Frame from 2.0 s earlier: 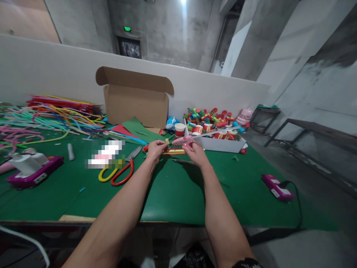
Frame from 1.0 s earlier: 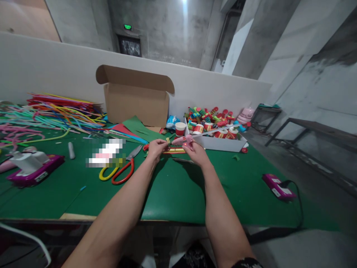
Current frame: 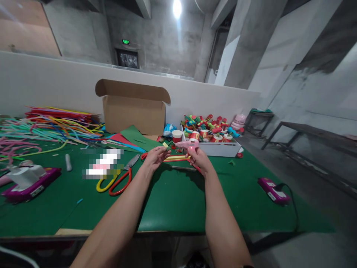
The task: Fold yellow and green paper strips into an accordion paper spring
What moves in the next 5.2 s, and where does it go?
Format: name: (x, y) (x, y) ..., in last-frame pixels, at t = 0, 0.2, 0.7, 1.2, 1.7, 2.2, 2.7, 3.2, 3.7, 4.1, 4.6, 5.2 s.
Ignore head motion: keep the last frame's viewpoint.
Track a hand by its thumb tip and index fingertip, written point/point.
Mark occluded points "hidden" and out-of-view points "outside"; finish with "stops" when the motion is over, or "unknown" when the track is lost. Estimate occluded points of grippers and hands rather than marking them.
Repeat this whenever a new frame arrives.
yellow and green folded paper spring: (166, 145) (167, 146) (183, 155) (199, 159) (192, 156) (171, 150) (171, 152) (172, 152) (171, 154) (172, 155) (174, 156) (176, 152)
pink hot glue gun: (190, 146) (191, 146) (208, 159) (219, 164) stops
left hand: (168, 148)/(165, 148) (170, 148)/(166, 148) (185, 158)/(181, 158) (202, 163)/(197, 162) (195, 158)/(189, 159) (173, 151)/(169, 152) (174, 151)/(170, 153) (175, 152)/(171, 154) (173, 153)/(171, 153) (173, 154)/(174, 156) (171, 157)/(177, 156) (175, 147)/(175, 151)
right hand: (187, 149)/(186, 154) (187, 152)/(186, 155) (202, 163)/(204, 166) (215, 163)/(212, 171) (216, 158)/(217, 161) (175, 149)/(172, 152) (171, 155)/(171, 153) (172, 154)/(172, 153) (171, 155)/(172, 155) (173, 156)/(172, 155) (177, 150)/(174, 154) (180, 148)/(180, 150)

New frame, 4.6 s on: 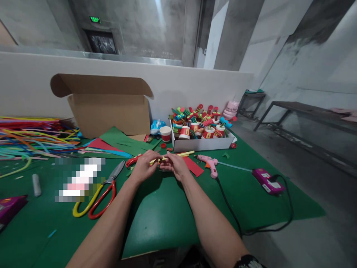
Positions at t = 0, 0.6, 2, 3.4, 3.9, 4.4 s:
left hand: (158, 162)/(165, 160) (161, 151)/(163, 154) (159, 155)/(157, 157) (164, 164)/(160, 166) (159, 154)/(157, 160) (163, 157)/(160, 159)
right hand: (165, 152)/(162, 157) (167, 150)/(168, 151) (171, 150)/(171, 152) (161, 162)/(163, 161) (164, 155)/(168, 154) (161, 156)/(164, 156)

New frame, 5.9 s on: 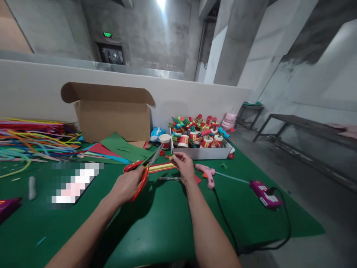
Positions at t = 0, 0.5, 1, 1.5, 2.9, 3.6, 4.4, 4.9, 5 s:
left hand: (145, 176)/(144, 176) (142, 182)/(143, 179) (145, 182)/(146, 178) stops

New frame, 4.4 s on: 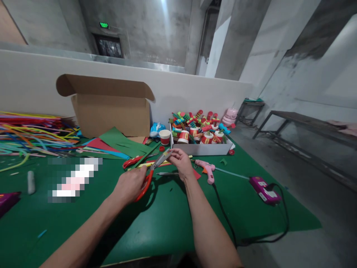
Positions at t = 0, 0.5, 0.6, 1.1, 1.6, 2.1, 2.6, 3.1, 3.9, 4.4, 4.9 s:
yellow and green folded paper spring: (168, 153) (168, 155) (168, 155) (168, 155) (164, 158) (166, 156) (165, 155) (159, 161) (173, 149) (157, 161) (159, 160)
large scissors with red and yellow handles: (150, 170) (149, 171) (149, 171) (149, 172) (115, 180) (100, 192) (92, 198) stops
left hand: (145, 176)/(145, 174) (145, 176)/(145, 173) (145, 177)/(145, 173) (144, 179)/(145, 175) (113, 186)/(107, 192) (99, 190)/(90, 199) (156, 153)/(159, 153) (158, 156)/(160, 153) (137, 145)/(142, 146) (160, 166)/(161, 157) (157, 161)/(155, 158)
right hand: (168, 156)/(170, 151) (168, 156)/(169, 151) (168, 156)/(169, 151) (167, 157)/(169, 152) (167, 155)/(169, 151) (168, 156)/(169, 154) (167, 155)/(168, 153) (160, 160)/(160, 156) (171, 152)/(174, 149) (157, 162)/(159, 160) (162, 157)/(163, 157)

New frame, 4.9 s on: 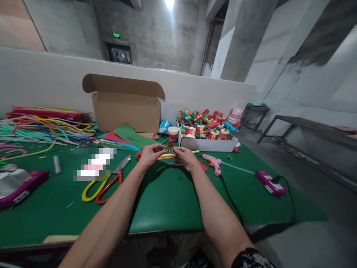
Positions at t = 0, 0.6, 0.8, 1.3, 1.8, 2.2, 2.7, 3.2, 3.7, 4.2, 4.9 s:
right hand: (173, 148)/(173, 148) (179, 142)/(171, 150) (169, 151)/(169, 152) (167, 158)/(167, 154) (170, 149)/(168, 153) (172, 151)/(172, 149) (177, 143)/(171, 149) (168, 154)/(169, 153) (172, 151)/(173, 149) (171, 149)/(169, 153) (174, 147)/(172, 150)

